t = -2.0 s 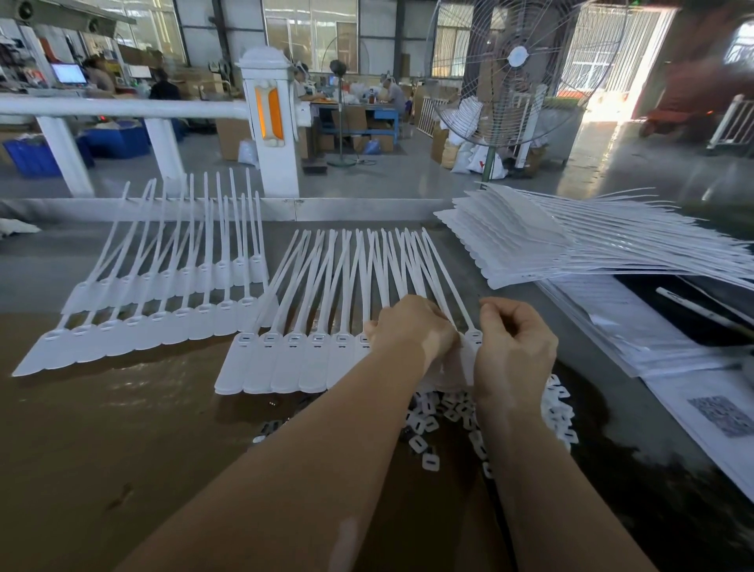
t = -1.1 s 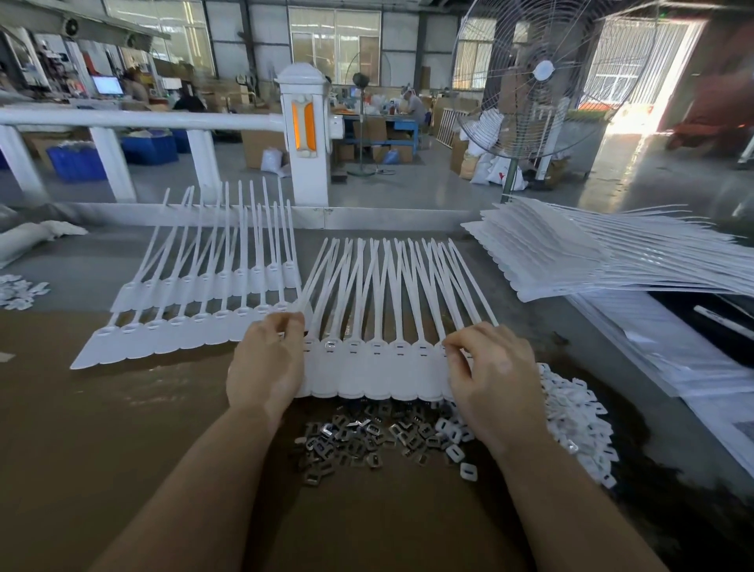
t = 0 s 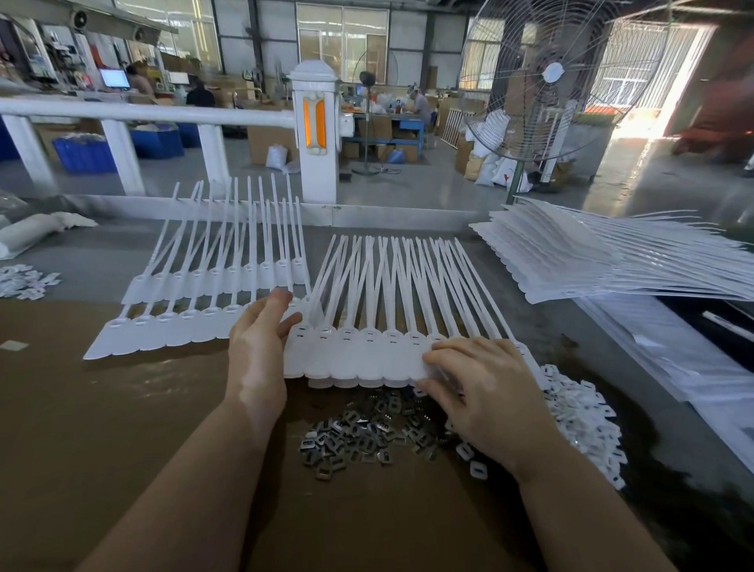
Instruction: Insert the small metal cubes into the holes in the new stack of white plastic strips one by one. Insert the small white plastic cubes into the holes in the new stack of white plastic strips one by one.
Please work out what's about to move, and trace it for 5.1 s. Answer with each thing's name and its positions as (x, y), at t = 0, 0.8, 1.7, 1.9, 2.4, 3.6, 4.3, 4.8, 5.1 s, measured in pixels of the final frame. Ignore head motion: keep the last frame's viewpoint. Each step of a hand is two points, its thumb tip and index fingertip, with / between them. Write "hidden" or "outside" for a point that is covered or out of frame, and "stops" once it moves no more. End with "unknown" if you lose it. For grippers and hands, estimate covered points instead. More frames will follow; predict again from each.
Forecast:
stack of white plastic strips: (404, 327) (412, 324) (411, 323) (411, 323) (412, 323) (411, 324) (414, 303) stops
sheet of white plastic strips: (206, 302) (206, 302) (206, 302) (206, 302) (207, 302) (235, 286) (357, 299) (371, 320) (389, 324)
left hand: (284, 289)/(295, 292) (333, 315)/(343, 307) (282, 321)/(269, 309) (289, 325)/(275, 310) (284, 315)/(266, 314) (294, 291)/(301, 277) (404, 366)/(424, 318) (414, 379)/(447, 347) (316, 297)/(371, 277)
right hand: (419, 382)/(427, 368) (435, 366)/(435, 365) (440, 359)/(439, 369) (440, 359)/(439, 370) (440, 357)/(439, 368) (441, 357)/(440, 368) (484, 319)/(491, 279) (500, 322)/(487, 309) (527, 327)/(517, 312)

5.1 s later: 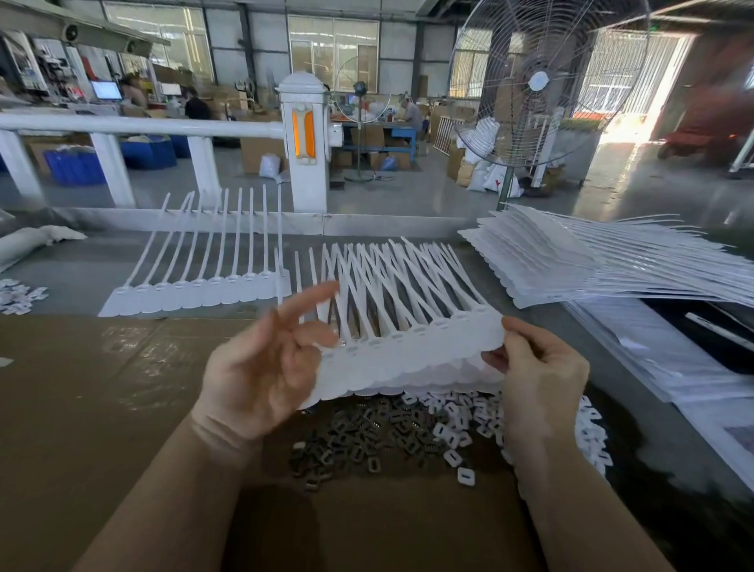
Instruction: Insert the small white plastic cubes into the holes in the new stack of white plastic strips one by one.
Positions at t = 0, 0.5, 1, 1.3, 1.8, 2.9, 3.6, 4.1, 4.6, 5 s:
sheet of white plastic strips: (377, 331) (379, 336) (384, 328) (399, 323) (410, 330) (407, 332) stops
left hand: (300, 307)/(355, 285) (292, 318)/(290, 318) (284, 327)/(285, 308) (307, 325)/(304, 301) (331, 333)/(321, 313) (315, 311)/(323, 299) (321, 334)/(336, 301) (312, 348)/(332, 305) (302, 349)/(325, 312) (304, 336)/(308, 317)
right hand: (512, 331)/(502, 317) (515, 334)/(505, 320) (517, 327)/(507, 312) (540, 330)/(529, 313) (531, 359)/(516, 336) (508, 352)/(494, 340) (509, 350)/(496, 337) (501, 347)/(507, 335) (496, 353)/(508, 350) (464, 348)/(458, 342)

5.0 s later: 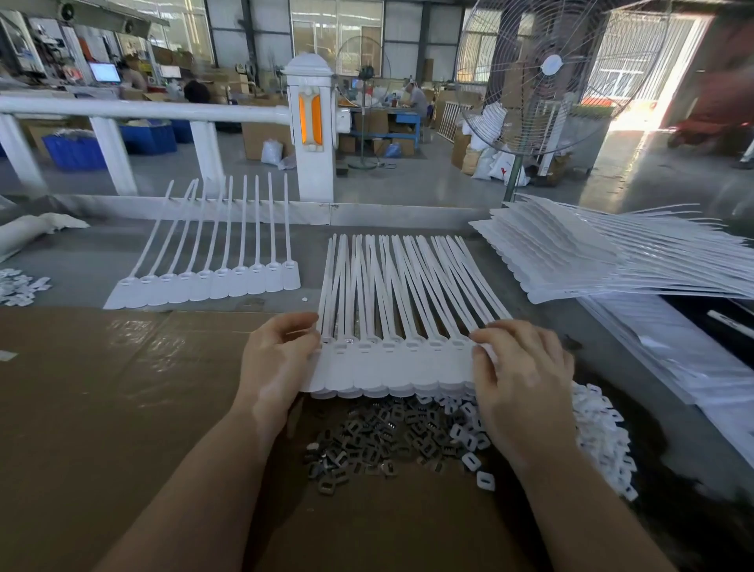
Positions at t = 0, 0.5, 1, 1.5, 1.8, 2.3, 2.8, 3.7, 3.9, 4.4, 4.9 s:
sheet of white plastic strips: (418, 333) (419, 334) (418, 334) (419, 334) (419, 334) (421, 334) (420, 334) (413, 308) (413, 308) (413, 308) (409, 325)
small metal insert: hidden hidden hidden hidden hidden hidden (381, 466) (381, 340) (368, 333) (360, 340) (313, 336)
left hand: (314, 332)/(318, 313) (317, 334)/(321, 315) (321, 333)/(323, 312) (322, 331)/(326, 314) (325, 333)/(329, 317) (331, 332)/(334, 318) (333, 333)/(339, 324) (346, 325)/(354, 320) (360, 331)/(372, 326) (352, 338)/(356, 344) (313, 328)/(314, 333)
right hand: (482, 347)/(474, 341) (461, 353)/(451, 349) (412, 379)/(417, 372) (416, 380)/(418, 371) (415, 382)/(419, 372) (415, 376)/(417, 373) (366, 453)/(357, 440) (383, 342)/(374, 342) (373, 339)/(364, 334) (374, 340)/(365, 335) (415, 348)/(406, 343)

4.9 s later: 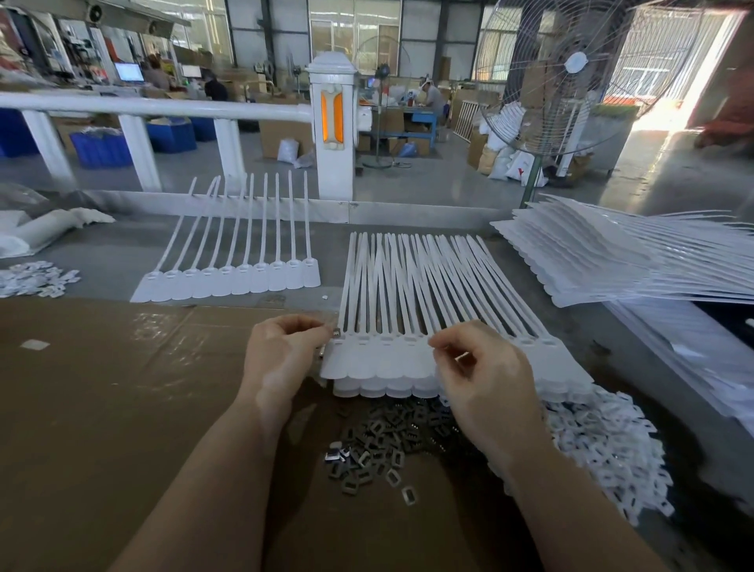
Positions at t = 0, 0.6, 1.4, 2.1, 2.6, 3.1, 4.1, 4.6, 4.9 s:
small metal insert: hidden hidden hidden hidden hidden hidden (397, 375) (411, 361) (406, 356)
left hand: (333, 327)/(334, 331) (335, 332)/(337, 337) (329, 327)/(327, 332) (330, 334)/(334, 334) (336, 334)/(339, 323) (333, 331)/(336, 325) (340, 326)/(340, 324) (358, 319)/(356, 310) (409, 350)/(415, 352)
right hand: (438, 349)/(428, 344) (427, 378)/(420, 377) (425, 376)/(418, 374) (425, 375)/(417, 373) (424, 373)/(416, 372) (401, 404)/(386, 398) (400, 375)/(398, 375) (414, 360)/(413, 360) (411, 360)/(410, 358)

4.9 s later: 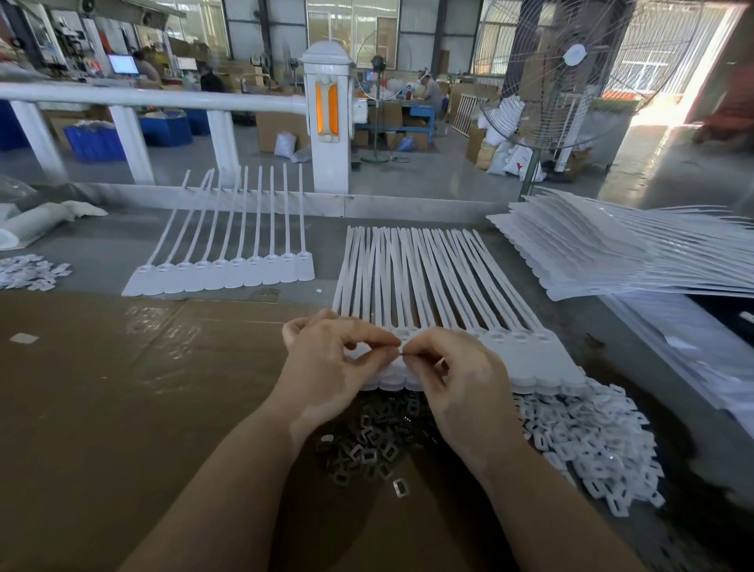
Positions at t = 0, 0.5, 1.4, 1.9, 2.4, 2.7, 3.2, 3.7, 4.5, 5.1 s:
small metal insert: (401, 349) (394, 347) (354, 343) (354, 342) (355, 341) (352, 333) (355, 329) (337, 308) (344, 310) (343, 318)
left hand: (404, 343)/(409, 345) (386, 349)/(394, 338) (351, 322)/(355, 321) (354, 336)/(358, 330) (355, 340)/(359, 334) (349, 322)/(352, 323) (348, 316)/(350, 316) (330, 305)/(335, 301) (340, 309)/(347, 301) (341, 317)/(346, 308)
right hand: (406, 353)/(405, 351) (411, 355)/(408, 354) (403, 377)/(398, 373) stops

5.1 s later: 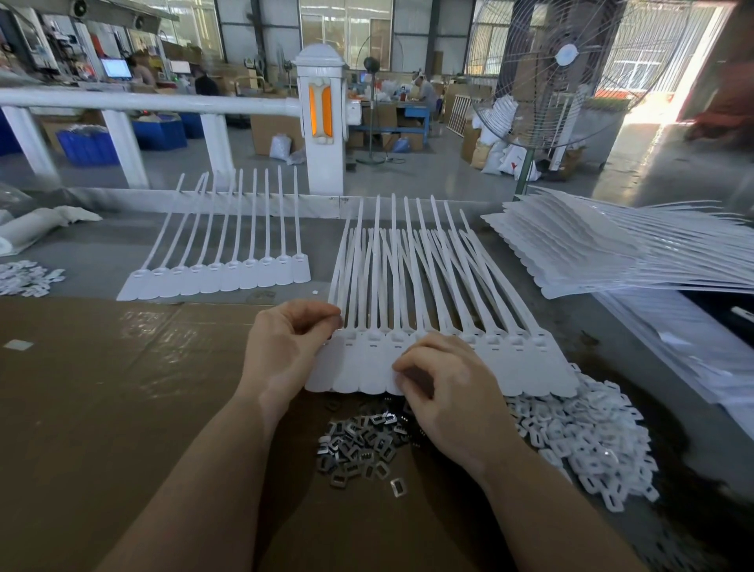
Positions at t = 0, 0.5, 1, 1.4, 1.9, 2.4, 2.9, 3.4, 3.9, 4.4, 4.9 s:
small metal insert: (341, 318) (351, 331) (351, 335) (350, 337) (350, 337) (350, 337) (350, 337) hidden hidden hidden hidden
small metal insert: hidden hidden hidden hidden hidden (373, 419) (393, 354) (401, 351) (396, 357) (384, 335) (366, 318)
left hand: (338, 318)/(343, 309) (351, 327)/(355, 324) (354, 328)/(356, 325) (329, 332)/(348, 326) (336, 318)/(332, 313) (337, 320)/(334, 314) (339, 320)/(334, 313) (398, 352)/(415, 345) (398, 362)/(405, 353) (380, 337)/(392, 329) (366, 319)/(371, 310)
right hand: (398, 373)/(394, 370) (398, 374)/(394, 369) (398, 374)/(393, 369) (398, 374)/(394, 370) (395, 377)/(391, 371) (368, 417)/(361, 407) (395, 354)/(393, 360) (398, 354)/(392, 354) (398, 358)/(392, 357) (414, 348)/(408, 346) (416, 363)/(404, 357)

